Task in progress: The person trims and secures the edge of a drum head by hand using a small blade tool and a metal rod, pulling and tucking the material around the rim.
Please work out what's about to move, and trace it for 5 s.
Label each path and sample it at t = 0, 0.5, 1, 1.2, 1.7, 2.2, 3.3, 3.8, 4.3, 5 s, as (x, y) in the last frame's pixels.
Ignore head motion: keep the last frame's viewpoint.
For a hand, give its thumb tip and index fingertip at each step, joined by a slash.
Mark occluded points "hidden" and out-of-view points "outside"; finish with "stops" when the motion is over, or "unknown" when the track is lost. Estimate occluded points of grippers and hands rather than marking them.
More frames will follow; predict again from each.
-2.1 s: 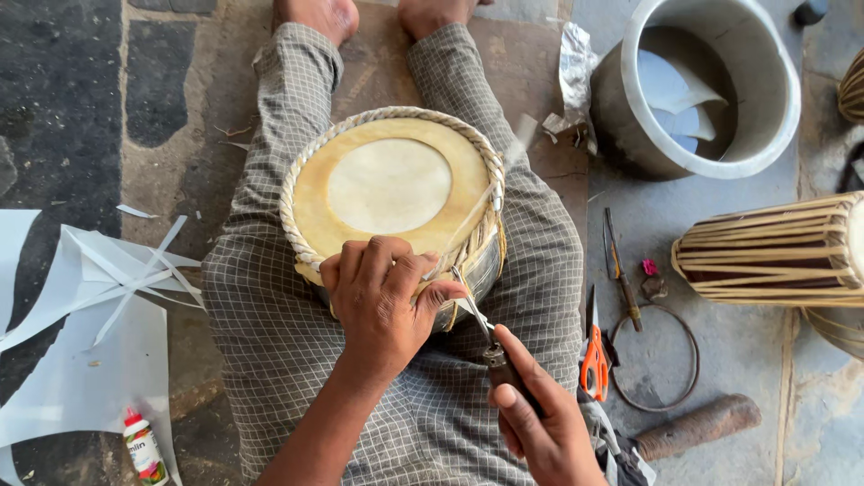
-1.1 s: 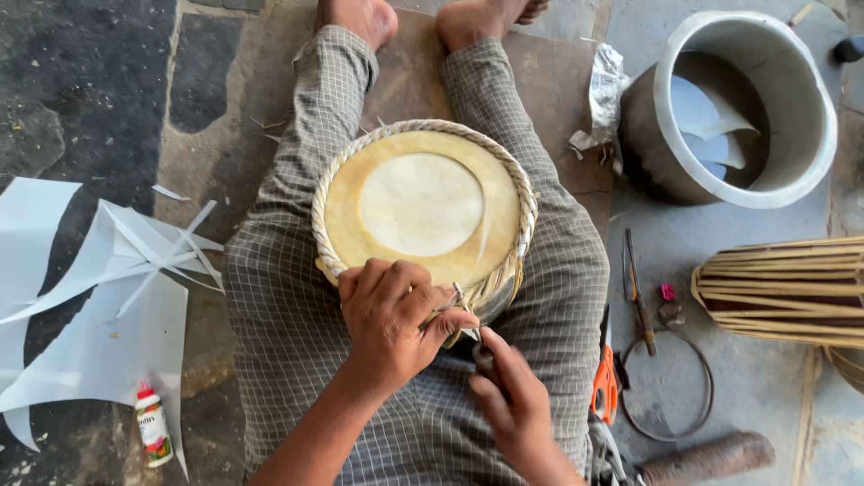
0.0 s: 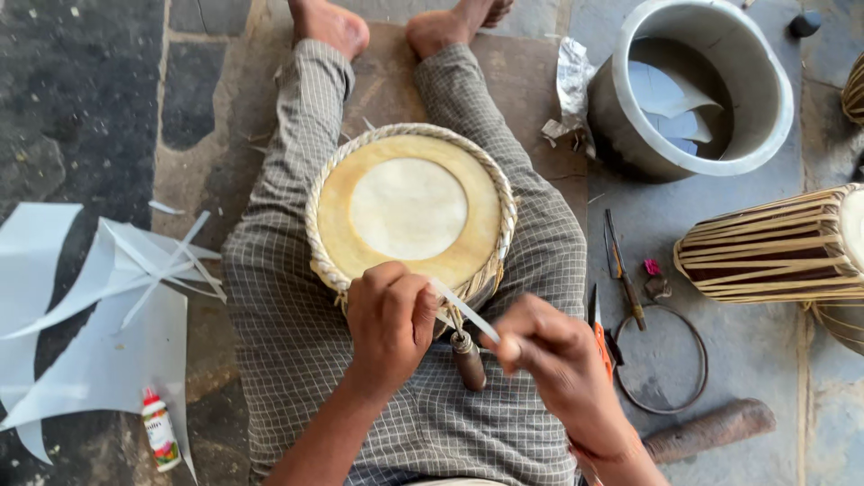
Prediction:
wooden-handled metal awl: (466, 355) (466, 355) (466, 355) (466, 355) (466, 355) (476, 359) (528, 342) (512, 361) (677, 293) (488, 246)
long white plastic lacing strip: (463, 308) (427, 281) (431, 300) (434, 302) (416, 282) (437, 276) (468, 307) (463, 330) hidden hidden
left hand: (437, 286)/(426, 278) (457, 305)/(445, 297) (459, 309)/(451, 296) (452, 311)/(444, 299) (438, 302)/(426, 288) (451, 278)/(435, 265) (436, 276)/(437, 265) (440, 298)/(421, 274) (425, 334)/(414, 315) (416, 297)/(407, 269)
right hand: (500, 342)/(493, 347) (473, 321)/(439, 286) (456, 310)/(481, 232) (457, 306)/(468, 240) (489, 298)/(499, 251) (435, 366)/(434, 343) (505, 353)/(508, 355) (495, 354)/(485, 344) (667, 343)/(692, 303) (514, 208)/(522, 180)

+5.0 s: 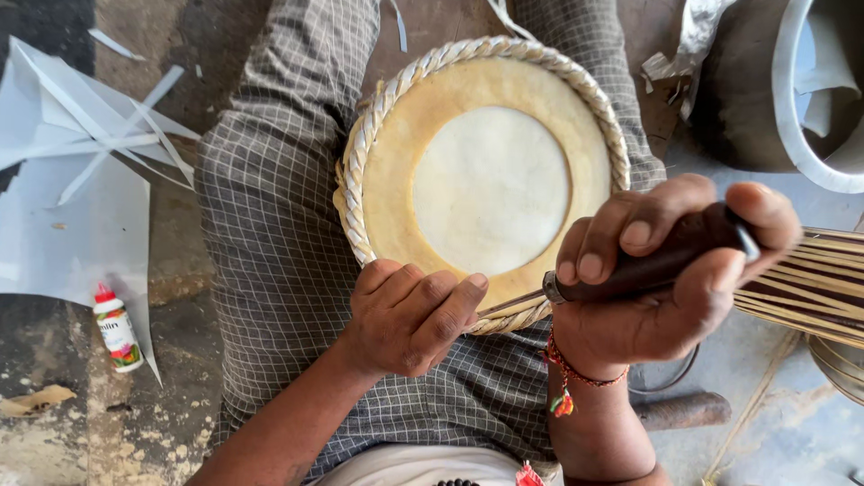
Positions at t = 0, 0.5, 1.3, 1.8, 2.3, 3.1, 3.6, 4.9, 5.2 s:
wooden-handled metal awl: (614, 274) (591, 279) (509, 238) (503, 225) (503, 225) (503, 225) (503, 225) (523, 247) (517, 236)
tabla drum with cream head and braided rim: (483, 188) (488, 183) (488, 166) stops
long white plastic lacing strip: hidden hidden (425, 341) (449, 346) (436, 376) (447, 346) (448, 328) (447, 325) (447, 334)
left hand: (479, 303)/(483, 272) (468, 286)/(478, 257) (439, 336)/(431, 324) (457, 352)/(448, 355) (440, 359)/(435, 357) (463, 351)/(469, 334) (446, 311)/(448, 302) (447, 305)/(435, 305) (449, 320)/(447, 312)
right hand: (723, 268)/(732, 208) (640, 200)/(671, 157) (581, 279)/(566, 227) (477, 391)/(479, 365) (502, 331)/(483, 357) (477, 374)/(472, 358) (507, 342)/(519, 341) (550, 232)/(538, 156) (537, 226)/(520, 164)

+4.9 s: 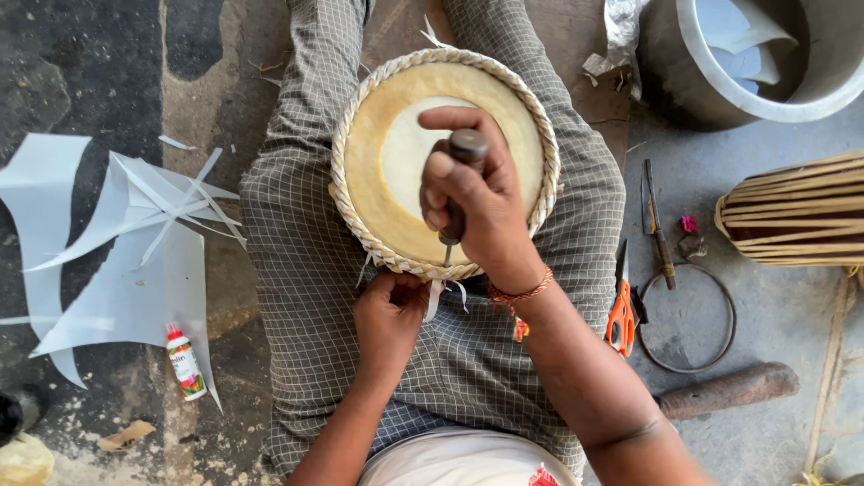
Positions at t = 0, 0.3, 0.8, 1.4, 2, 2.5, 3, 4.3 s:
wooden-handled metal awl: (456, 200) (450, 193) (449, 192) (452, 194) (598, 50) (515, 199) (514, 205) (472, 175)
tabla drum with cream head and braided rim: (445, 165) (445, 165) (445, 165) (434, 159) (432, 176) (449, 160) (453, 167) (438, 163)
long white plastic lacing strip: (433, 300) (430, 303) (434, 297) (422, 295) (444, 245) (441, 236) (475, 261) hidden
left hand: (431, 282)/(422, 284) (430, 291)/(429, 285) (432, 287)/(433, 282) (442, 285)/(392, 262) (428, 284)/(423, 265) (468, 235)/(455, 236) (459, 249)/(458, 251) (436, 211)/(423, 217)
right hand: (432, 156)/(425, 114) (426, 156)/(418, 125) (422, 157)/(413, 136) (427, 184)/(444, 131) (671, 22)/(559, 60) (519, 158)/(498, 132) (518, 170)/(499, 146) (469, 144)/(458, 134)

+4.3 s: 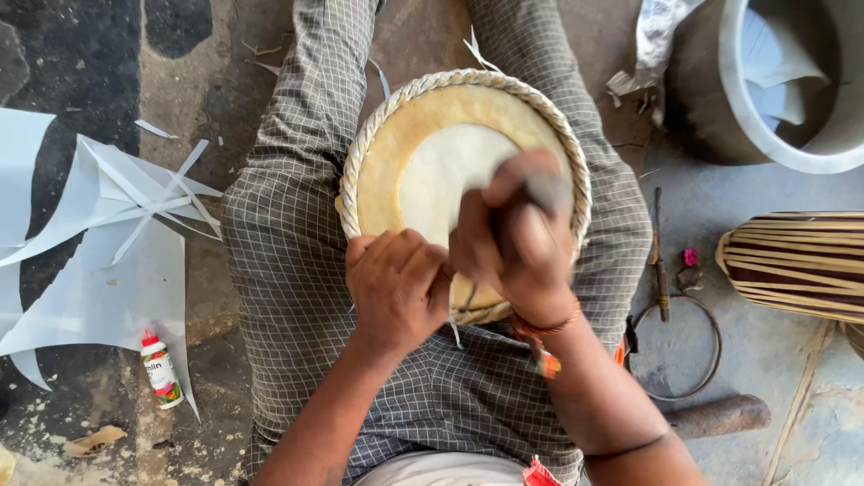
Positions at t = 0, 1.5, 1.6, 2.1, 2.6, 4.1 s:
wooden-handled metal awl: (510, 232) (475, 226) stops
left hand: (458, 253)/(444, 260) (432, 297)/(415, 291) (424, 323)/(418, 320) (448, 337)/(449, 347) (472, 363)/(468, 340) (465, 312)/(455, 305)
right hand: (520, 210)/(503, 189) (513, 302)/(547, 282) (510, 330)/(497, 332) (457, 372)/(454, 369) (472, 368)/(476, 358) (479, 305)/(477, 301)

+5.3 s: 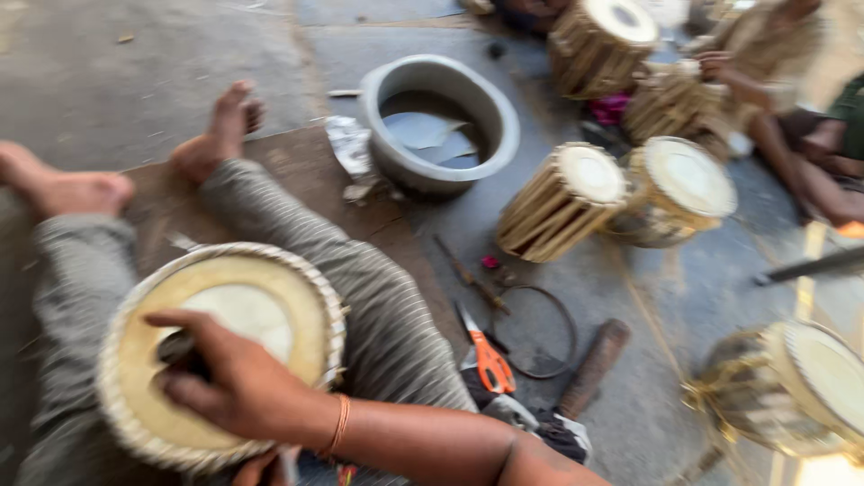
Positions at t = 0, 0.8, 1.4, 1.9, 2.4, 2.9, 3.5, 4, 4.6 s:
wooden-handled metal awl: (196, 371) (257, 207) (299, 317) (314, 340) (291, 352) (355, 374) (388, 398) (372, 455) (363, 485)
tabla drum with cream head and braided rim: (223, 356) (220, 345) (210, 349) (195, 348) (221, 355) (218, 355) (212, 352) (195, 354) (211, 349)
long white plastic lacing strip: hidden hidden (126, 418) (126, 418) (126, 418) (126, 418) (126, 418) (126, 418) outside
left hand: (290, 419)/(272, 424) (259, 438)/(244, 431) (291, 415)/(269, 420) (250, 390)/(217, 384) (296, 452)/(263, 451) (289, 450)/(262, 447) (291, 449)/(261, 449) (286, 438)/(255, 436) (272, 433)/(261, 434)
right hand: (166, 388)/(162, 323) (201, 197)/(205, 221) (258, 303)/(252, 278) (298, 323)/(282, 279) (270, 307)/(278, 287) (367, 313)/(377, 311) (399, 428)/(341, 405) (371, 484)/(356, 434) (358, 429)/(345, 418)

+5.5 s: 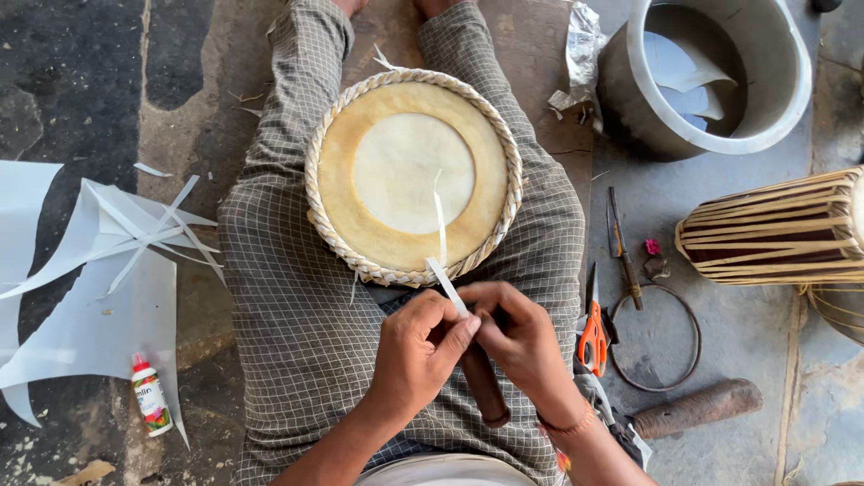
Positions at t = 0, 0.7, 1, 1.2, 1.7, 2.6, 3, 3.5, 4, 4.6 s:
wooden-handled metal awl: (478, 371) (463, 355) (470, 367) (524, 359) (470, 289) (485, 312) (558, 351) (616, 333) (641, 246) (502, 175)
long white plastic lacing strip: (448, 288) (410, 246) (430, 256) (434, 266) (432, 264) (447, 299) (476, 311) (456, 343) stops
left hand: (476, 318)/(461, 322) (421, 259)/(404, 267) (442, 268)/(430, 265) (439, 280)/(425, 279) (426, 288)/(424, 277) (438, 290)/(428, 276) (438, 290)/(420, 278) (441, 300)/(427, 283) (429, 308)/(419, 300) (427, 299)/(423, 294)
right hand: (477, 317)/(467, 299) (454, 350)/(438, 322) (463, 345)/(437, 325) (514, 387)/(510, 343) (452, 294)/(464, 298) (463, 302)/(460, 310) (531, 312)/(526, 309) (608, 356)/(627, 301) (640, 246)/(656, 221) (558, 105)/(528, 118)

